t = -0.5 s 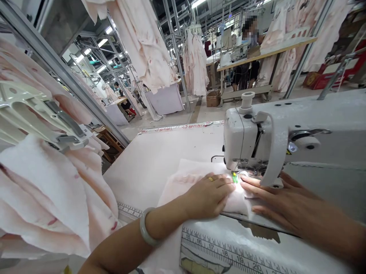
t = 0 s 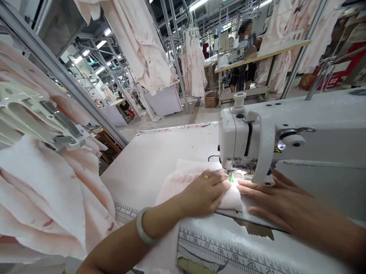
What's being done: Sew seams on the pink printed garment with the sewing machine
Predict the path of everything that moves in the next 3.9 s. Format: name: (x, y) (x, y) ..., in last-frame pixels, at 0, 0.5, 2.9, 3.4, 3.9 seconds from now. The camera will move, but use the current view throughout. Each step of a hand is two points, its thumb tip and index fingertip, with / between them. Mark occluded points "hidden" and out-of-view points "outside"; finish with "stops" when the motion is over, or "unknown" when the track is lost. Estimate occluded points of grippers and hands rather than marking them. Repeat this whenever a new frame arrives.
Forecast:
small pink ruffled bodice piece: (178, 190) (176, 194) (169, 216) (184, 214) (190, 225)
left hand: (223, 194)/(230, 192) (222, 190)/(232, 192) (206, 170)/(216, 169) (196, 167)/(200, 159) (223, 198)/(214, 193)

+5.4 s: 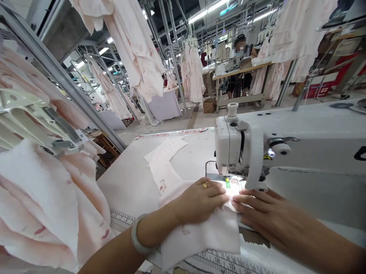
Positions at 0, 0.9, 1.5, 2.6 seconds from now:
small pink ruffled bodice piece: (192, 213) (190, 204) (186, 195) (204, 231)
left hand: (220, 202)/(229, 200) (220, 199)/(229, 201) (211, 190)/(224, 190) (220, 255)/(220, 225)

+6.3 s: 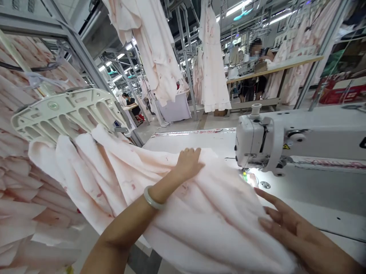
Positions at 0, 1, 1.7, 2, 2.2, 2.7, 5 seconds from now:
large pink printed gathered garment panel: (192, 202) (188, 179) (181, 177) (181, 179) (180, 177) (178, 179) (190, 176)
left hand: (203, 162)/(200, 155) (244, 179)/(237, 178) (242, 184)/(240, 185) (238, 183)/(238, 182) (236, 179)/(237, 180) (234, 175)/(234, 180) (237, 195)/(235, 189)
right hand: (267, 218)/(256, 187) (254, 207)/(247, 204) (264, 198)/(248, 192) (266, 197)/(249, 195) (266, 194)/(252, 194) (260, 194)/(247, 190) (269, 240)/(264, 238)

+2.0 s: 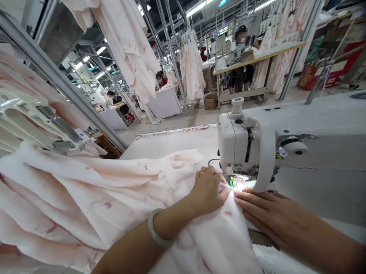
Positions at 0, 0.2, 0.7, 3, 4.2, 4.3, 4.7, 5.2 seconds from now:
large pink printed gathered garment panel: (157, 194) (157, 192) (155, 194) (154, 200) (152, 193) (151, 193) (153, 186) (156, 189)
left hand: (225, 189)/(225, 188) (223, 184)/(224, 186) (221, 180)/(220, 185) (222, 210)/(219, 203) (228, 230)/(240, 223) (229, 228)/(239, 219) (225, 206)/(235, 202) (230, 201)/(230, 200)
right hand: (254, 211)/(236, 207) (254, 208)/(239, 206) (248, 206)/(235, 199) outside/(253, 271) (271, 260)/(248, 262) (270, 257)/(247, 257) (266, 225)/(241, 225) (261, 228)/(241, 236)

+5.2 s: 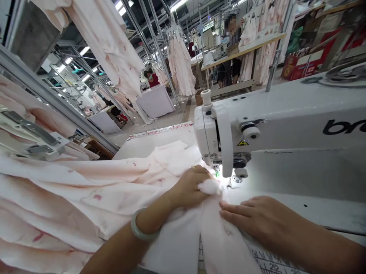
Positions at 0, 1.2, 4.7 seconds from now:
large pink printed gathered garment panel: (143, 186) (142, 190) (140, 205)
left hand: (213, 190)/(214, 189) (224, 217)/(223, 200) outside
right hand: (239, 211)/(223, 220) (235, 199)/(220, 192) unknown

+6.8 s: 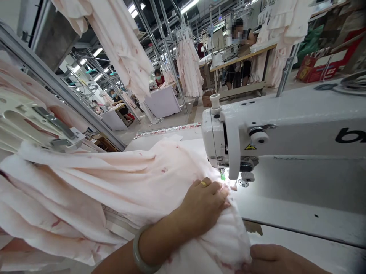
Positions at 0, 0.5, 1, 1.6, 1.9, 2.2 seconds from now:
large pink printed gathered garment panel: (157, 183) (156, 181) (158, 182) (161, 172) (160, 172) (158, 168)
left hand: (228, 202)/(227, 190) (216, 196)/(224, 189) (218, 206)/(228, 194) (213, 183)/(214, 189) (245, 229)/(229, 201) (212, 202)/(214, 200)

